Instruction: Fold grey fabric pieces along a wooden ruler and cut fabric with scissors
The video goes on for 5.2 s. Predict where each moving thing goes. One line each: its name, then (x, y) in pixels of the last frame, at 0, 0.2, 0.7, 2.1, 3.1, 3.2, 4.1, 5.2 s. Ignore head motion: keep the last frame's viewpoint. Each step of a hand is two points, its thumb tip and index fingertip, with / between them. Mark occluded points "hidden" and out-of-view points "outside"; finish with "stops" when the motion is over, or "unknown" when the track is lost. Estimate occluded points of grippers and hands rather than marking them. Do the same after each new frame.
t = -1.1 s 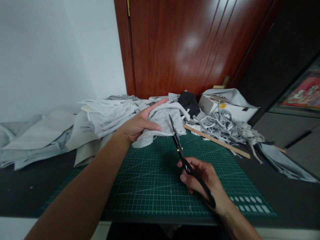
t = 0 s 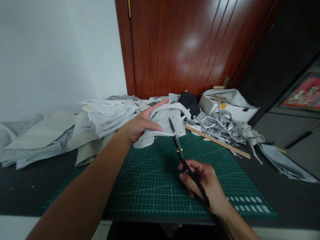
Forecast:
grey fabric piece: (164, 124) (165, 124) (165, 126) (162, 131) (166, 126) (167, 127) (167, 130) (164, 131)
left hand: (164, 130)/(168, 101) (165, 131)/(169, 102) (165, 132)/(170, 103) (165, 106)/(163, 119) (167, 130)/(170, 116) (168, 130)/(171, 116) (168, 134)/(176, 109) (169, 122)/(169, 114)

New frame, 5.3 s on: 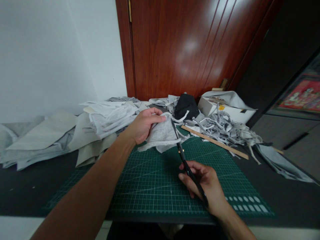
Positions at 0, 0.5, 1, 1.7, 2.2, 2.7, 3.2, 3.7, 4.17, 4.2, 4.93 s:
grey fabric piece: (163, 133) (164, 133) (167, 136) (168, 137) (167, 139) (167, 138) (168, 139) (169, 140) (168, 141) (168, 141) (164, 140)
left hand: (168, 120)/(164, 116) (166, 112)/(165, 117) (173, 121)/(169, 119) (171, 117)/(169, 118) (168, 113)/(165, 122) (170, 116)/(168, 119) (166, 111)/(163, 122) (166, 112)/(165, 121) (166, 112)/(165, 118) (166, 112)/(165, 118) (171, 122)/(167, 125)

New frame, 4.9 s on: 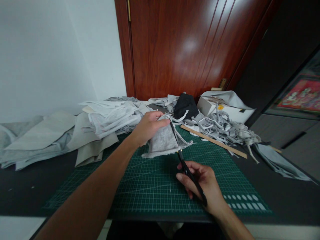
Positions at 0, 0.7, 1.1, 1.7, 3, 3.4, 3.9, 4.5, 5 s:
black scissors: (183, 163) (182, 164) (183, 161) (185, 161) (186, 158) (185, 157) (209, 144) (206, 142) (207, 143)
grey fabric piece: (163, 140) (164, 139) (167, 144) (171, 144) (169, 151) (169, 152) (132, 134) (130, 136) (130, 136)
grey fabric piece: hidden hidden hidden hidden hidden hidden (180, 155) (186, 156) (181, 139)
left hand: (170, 121)/(166, 125) (172, 115)/(170, 123) (175, 118)/(171, 131) (174, 115)/(164, 131) (182, 135)/(176, 140) (180, 136)/(177, 140) (148, 118)/(145, 108) (179, 142)/(175, 144) (175, 137)/(176, 136)
right hand: (175, 175)/(176, 171) (176, 175)/(176, 171) (176, 176)/(177, 169) (178, 177)/(180, 169) (179, 176)/(181, 170) (175, 174)/(180, 171) (206, 155)/(208, 145) (204, 149)/(200, 141) (184, 136)/(187, 129)

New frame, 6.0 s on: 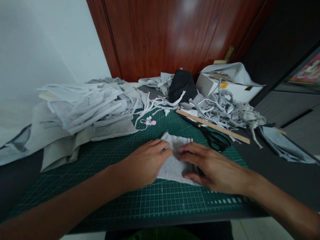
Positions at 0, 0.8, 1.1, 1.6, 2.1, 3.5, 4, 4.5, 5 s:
grey fabric piece: (174, 161) (166, 167) (163, 158) (169, 156) (163, 158) stops
wooden ruler: (212, 125) (212, 125) (212, 125) (212, 125) (211, 124) (178, 166) (175, 166) (173, 159) (174, 157)
left hand: (160, 162)/(169, 160) (161, 165)/(162, 151) (182, 165)/(185, 162) (185, 173)/(188, 155) (188, 178)/(193, 149) (186, 181)/(192, 153) (186, 181)/(186, 148) (164, 168)/(175, 141) (170, 142)/(168, 134)
right hand: (187, 176)/(178, 163) (189, 195)/(164, 143) (188, 193)/(170, 148) (211, 139)/(207, 133) (214, 137)/(214, 135) (173, 159)/(175, 160) (181, 170)/(174, 165) (184, 180)/(174, 143) (177, 183)/(169, 135)

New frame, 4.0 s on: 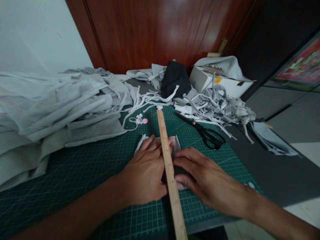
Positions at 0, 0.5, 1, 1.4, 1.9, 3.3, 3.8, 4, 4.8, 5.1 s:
wooden ruler: (170, 172) (168, 164) (168, 161) (170, 161) (167, 164) (167, 162) (167, 163) (168, 163) (169, 164) (170, 165)
left hand: (182, 187)/(181, 149) (157, 174)/(169, 142) (164, 145)/(161, 134) (161, 162)/(174, 146) (168, 174)/(172, 152) (172, 181)/(171, 150) (172, 182)/(169, 151) (170, 188)/(170, 152) (173, 199)/(172, 157) (173, 197)/(172, 156)
right hand: (177, 176)/(169, 170) (179, 185)/(168, 144) (173, 190)/(162, 136) (175, 188)/(162, 135) (174, 188)/(165, 136) (175, 181)/(169, 138) stops

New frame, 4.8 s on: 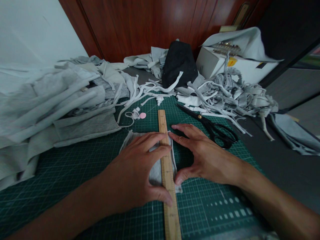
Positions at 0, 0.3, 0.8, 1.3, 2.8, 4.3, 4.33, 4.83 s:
wooden ruler: (167, 170) (168, 171) (168, 172) (169, 183) (169, 179) stops
left hand: (172, 208)/(172, 159) (172, 205)/(172, 157) (165, 178)/(170, 147) (162, 179)/(167, 148) (168, 192)/(172, 148) (172, 195)/(174, 151) stops
right hand: (174, 187)/(167, 134) (174, 187)/(167, 134) (174, 182)/(167, 134) (180, 172)/(161, 176) (177, 193)/(167, 147) (177, 185)/(170, 127) (176, 185)/(171, 125) (177, 186)/(171, 130)

